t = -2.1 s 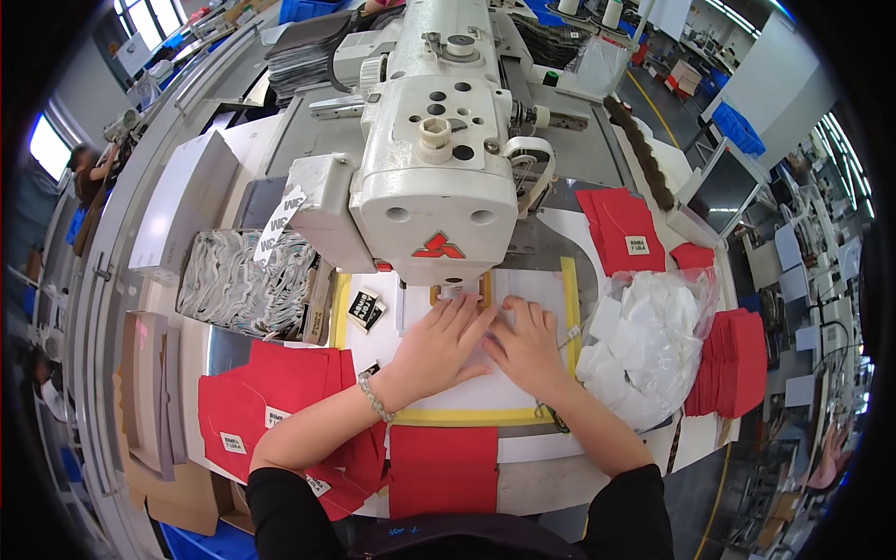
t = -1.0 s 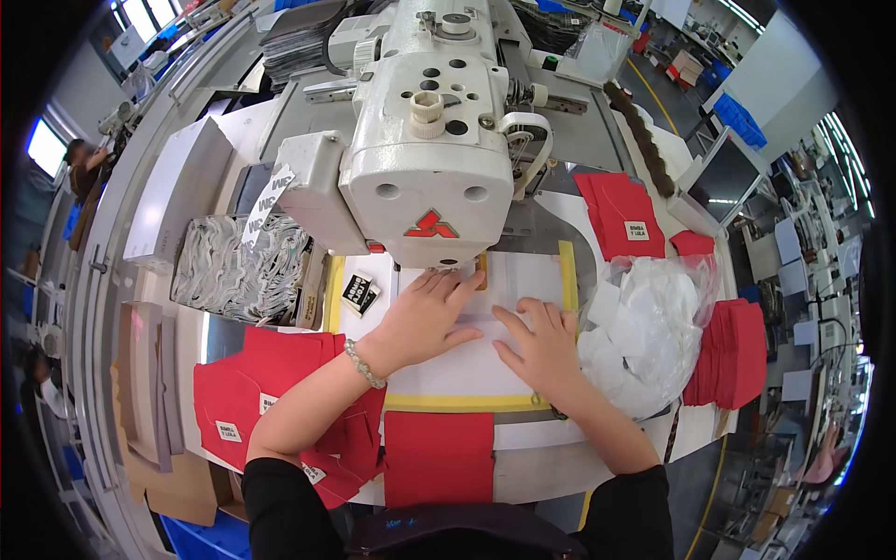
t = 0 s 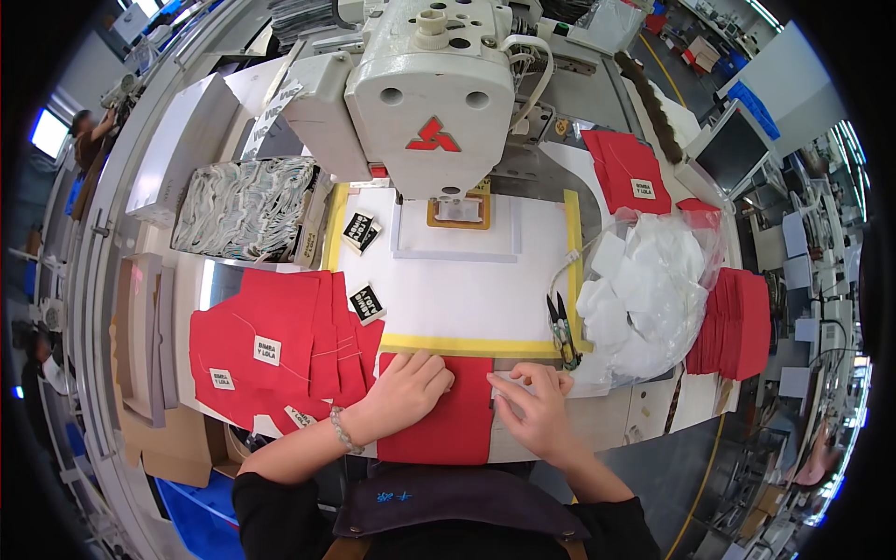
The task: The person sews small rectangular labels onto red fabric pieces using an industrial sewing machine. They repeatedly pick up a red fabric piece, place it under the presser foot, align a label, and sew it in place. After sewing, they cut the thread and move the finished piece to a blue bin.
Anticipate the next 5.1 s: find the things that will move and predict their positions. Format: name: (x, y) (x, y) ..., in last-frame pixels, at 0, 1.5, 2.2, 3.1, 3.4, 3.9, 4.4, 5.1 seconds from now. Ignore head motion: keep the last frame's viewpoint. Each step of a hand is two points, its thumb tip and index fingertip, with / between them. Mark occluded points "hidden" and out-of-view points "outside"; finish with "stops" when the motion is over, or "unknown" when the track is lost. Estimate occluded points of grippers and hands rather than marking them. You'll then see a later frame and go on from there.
red fabric piece: (440, 413) (549, 257) (540, 261) (480, 234) (463, 226) stops
left hand: (440, 388)/(442, 383) (519, 349)/(548, 309) (471, 295)/(484, 284) (425, 265)/(436, 248) (416, 255)/(424, 235) (403, 266)/(405, 243) (402, 270)/(401, 255) (402, 272)/(401, 251)
right hand: (500, 401)/(493, 380) (562, 317)/(589, 260) (554, 304)/(575, 245) (525, 265)/(527, 211) (508, 271)/(496, 242) (504, 261)/(493, 240) (506, 261)/(493, 241) (532, 262)/(516, 249)

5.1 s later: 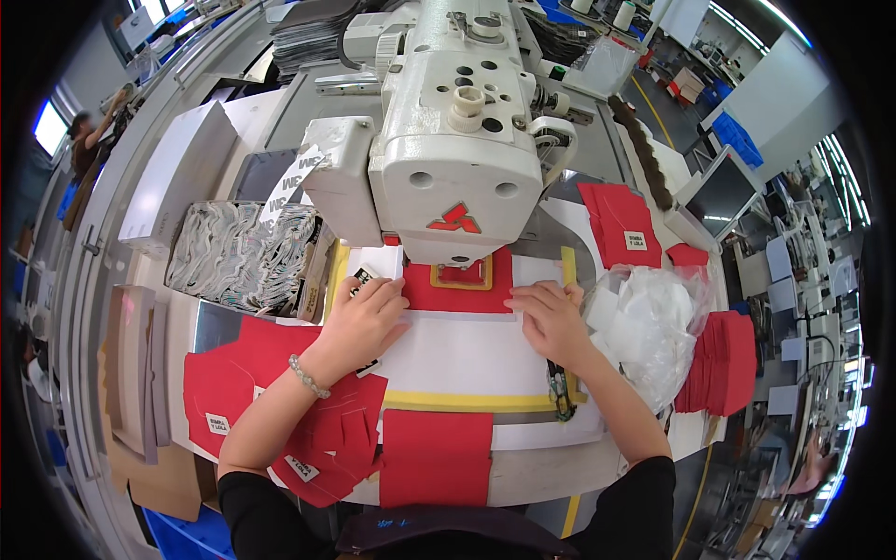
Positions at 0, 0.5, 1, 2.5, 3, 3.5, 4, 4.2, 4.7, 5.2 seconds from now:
Bimba y Lola label: (365, 365) (365, 365) (365, 365) (365, 365) (365, 365) (365, 365) (363, 358) (381, 344) (447, 299) (457, 276)
left hand: (402, 326)/(401, 306) (401, 323)/(402, 303) (400, 325)/(399, 306) (411, 333)/(414, 290) (401, 336)/(411, 306) (346, 302)/(349, 282) (358, 346)/(368, 328) (371, 337)/(371, 330) (422, 321)/(433, 307) (435, 321)/(447, 291)
right hand: (529, 317)/(515, 305) (535, 319)/(518, 295) (529, 334)/(510, 318) (515, 320)/(508, 298) (517, 336)/(510, 312) (519, 336)/(510, 313) (501, 339)/(494, 320) (465, 352)/(460, 323) (465, 313)/(462, 306) (476, 297)/(472, 286)

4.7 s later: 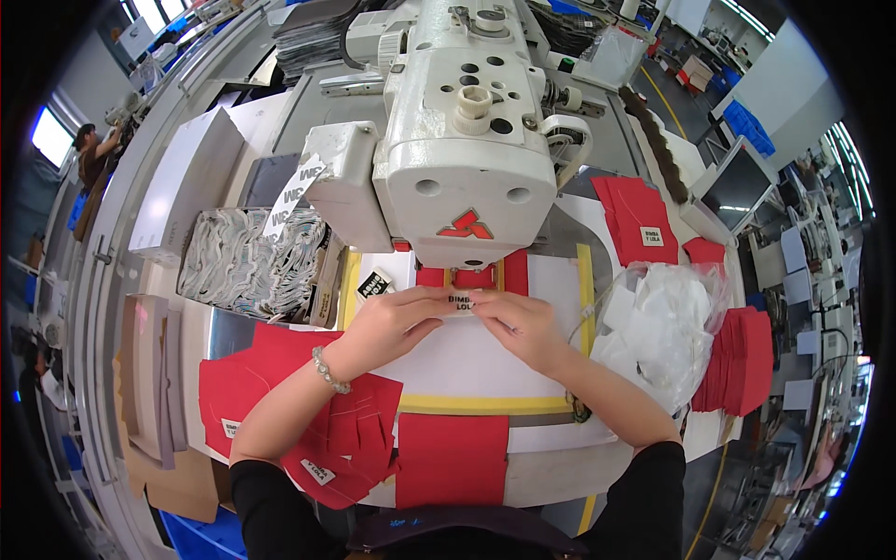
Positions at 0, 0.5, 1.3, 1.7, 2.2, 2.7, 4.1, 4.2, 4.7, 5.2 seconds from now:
red fabric piece: (472, 277) (472, 277) (472, 277) (472, 277) (459, 289) (455, 290) (463, 290) (463, 289) (467, 290) (468, 281)
Bimba y Lola label: (461, 302) (471, 278) (473, 277) (476, 276) (464, 278) (463, 277) (471, 278) (472, 277) (472, 280) hidden
left hand: (436, 324)/(446, 310) (449, 323)/(461, 293) (462, 334)/(465, 284) (475, 340)/(478, 284) (446, 319)/(434, 263) (454, 318)/(436, 266) (460, 313)/(439, 262) (459, 313)/(437, 263) (456, 316)/(438, 261) (446, 297)/(433, 253)
right hand: (479, 316)/(476, 308) (491, 297)/(486, 286) (496, 296)/(492, 283) (501, 309)/(494, 286) (484, 311)/(471, 285) (476, 306)/(466, 285) (503, 299)/(477, 282) (502, 299)/(476, 282) (498, 304)/(475, 287) (493, 294)/(470, 272)

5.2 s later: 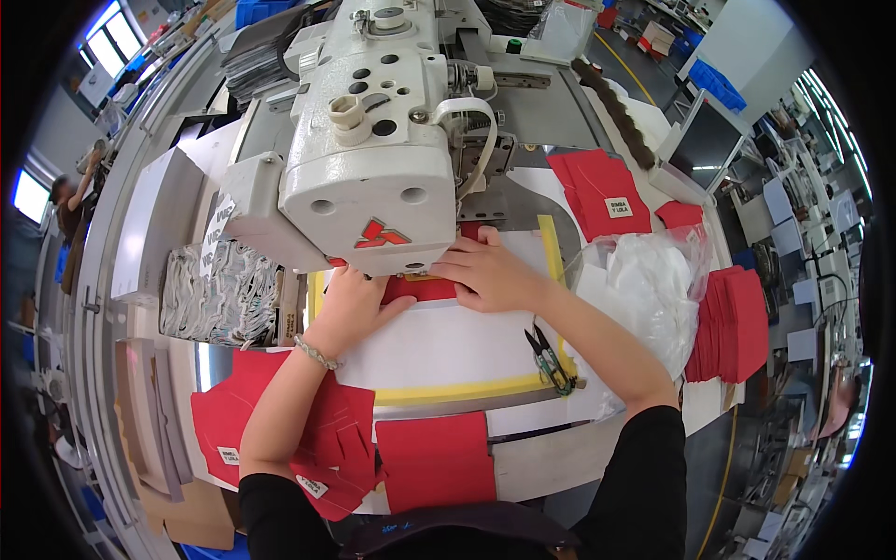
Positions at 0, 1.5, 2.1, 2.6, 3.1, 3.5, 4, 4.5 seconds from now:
left hand: (410, 300)/(391, 259) (384, 306)/(372, 271) (390, 307)/(402, 287) (398, 302)/(415, 287) (393, 305)/(401, 290) (395, 304)/(408, 288) (387, 302)/(407, 287) (386, 286)/(385, 264)
right hand: (458, 290)/(431, 272) (449, 302)/(429, 281) (455, 302)/(437, 285) (451, 298)/(439, 284) (450, 298)/(439, 287) (446, 297)/(432, 284) (442, 299)/(427, 287) (445, 281)/(440, 274)

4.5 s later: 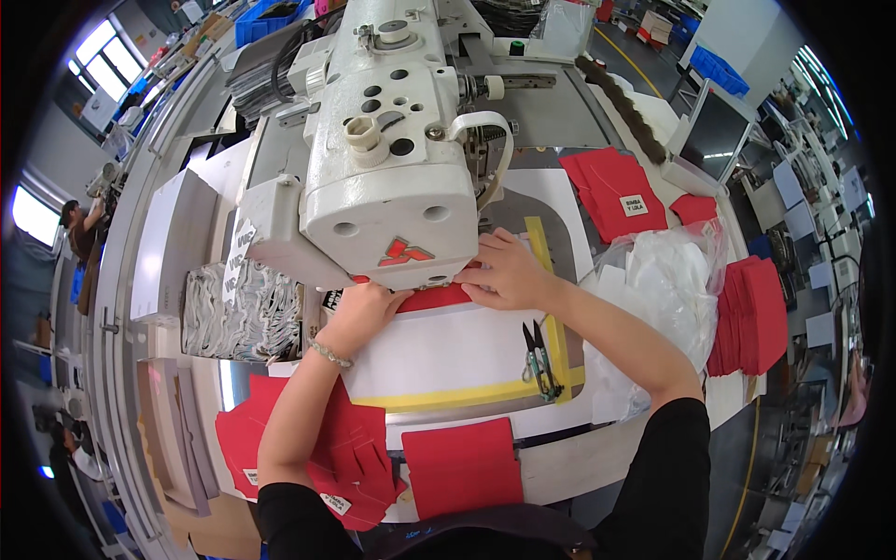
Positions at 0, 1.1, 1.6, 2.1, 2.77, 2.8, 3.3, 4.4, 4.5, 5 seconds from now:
red fabric piece: (431, 291) (455, 294) (455, 287) (462, 334) (463, 344) (464, 345) (463, 345) (429, 406) (428, 406) (383, 401)
Bimba y Lola label: hidden (455, 286) (453, 283) (462, 351) (466, 367) (466, 368) (465, 366) (447, 418) (447, 417) (386, 423)
thread snips: (539, 358) (539, 358) (539, 358) (550, 360) (563, 361) (563, 362) (563, 372) (480, 342) (471, 344) (497, 333)
left hand: (407, 296)/(405, 274) (403, 322)/(404, 315) (433, 330)/(427, 317) (422, 396)/(429, 382) (422, 417)/(437, 398) (421, 416)/(437, 398) (419, 411)/(432, 392) (452, 474)/(467, 464) (449, 474)/(465, 464) (364, 475)/(368, 466)
right hand: (466, 289)/(461, 282) (512, 310)/(513, 305) (506, 296)/(506, 295) (527, 371)/(522, 371) (557, 379)/(569, 359) (559, 379)/(570, 359) (570, 386)/(572, 361) (492, 349)/(482, 336) (480, 349)/(473, 340) (496, 343)/(495, 327)

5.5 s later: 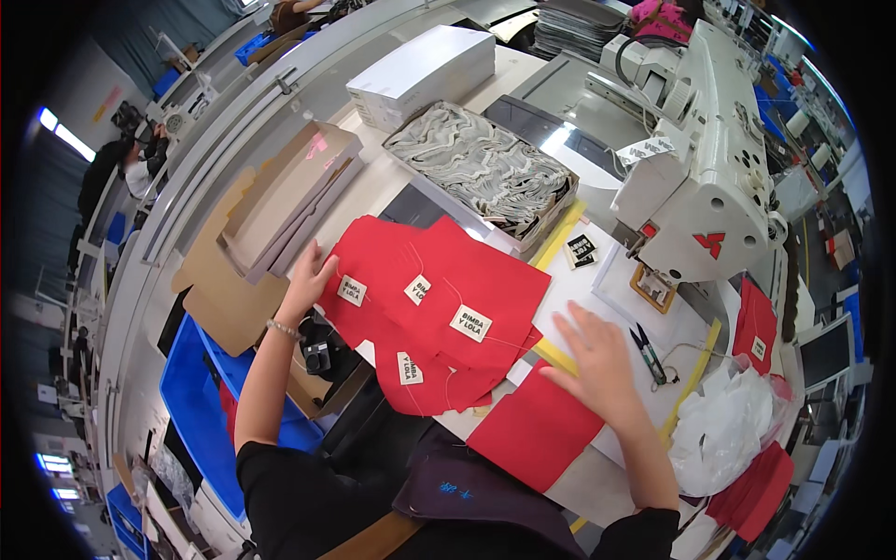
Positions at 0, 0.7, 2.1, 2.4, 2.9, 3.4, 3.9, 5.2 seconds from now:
red fabric piece: (486, 307) (459, 302) hidden hidden hidden hidden hidden hidden
Bimba y Lola label: (470, 323) (443, 319) hidden hidden hidden hidden hidden hidden
pile of labeled red fabric pieces: (420, 311) (421, 319) (235, 424) (259, 421) (245, 430) hidden hidden hidden
left hand: (342, 264)/(318, 237) (397, 298)/(400, 292) (235, 436)/(241, 432) (250, 442)/(261, 444) (385, 302)/(377, 277) (604, 364)/(612, 363) (632, 383)/(638, 379) (655, 392)/(674, 377)
right hand: (552, 371)/(566, 316) (455, 369)/(450, 307) (560, 371)/(562, 314) (604, 373)/(611, 321) (616, 411)/(629, 385) (658, 414)/(666, 404) (706, 415)/(711, 406) (664, 416)/(671, 410)

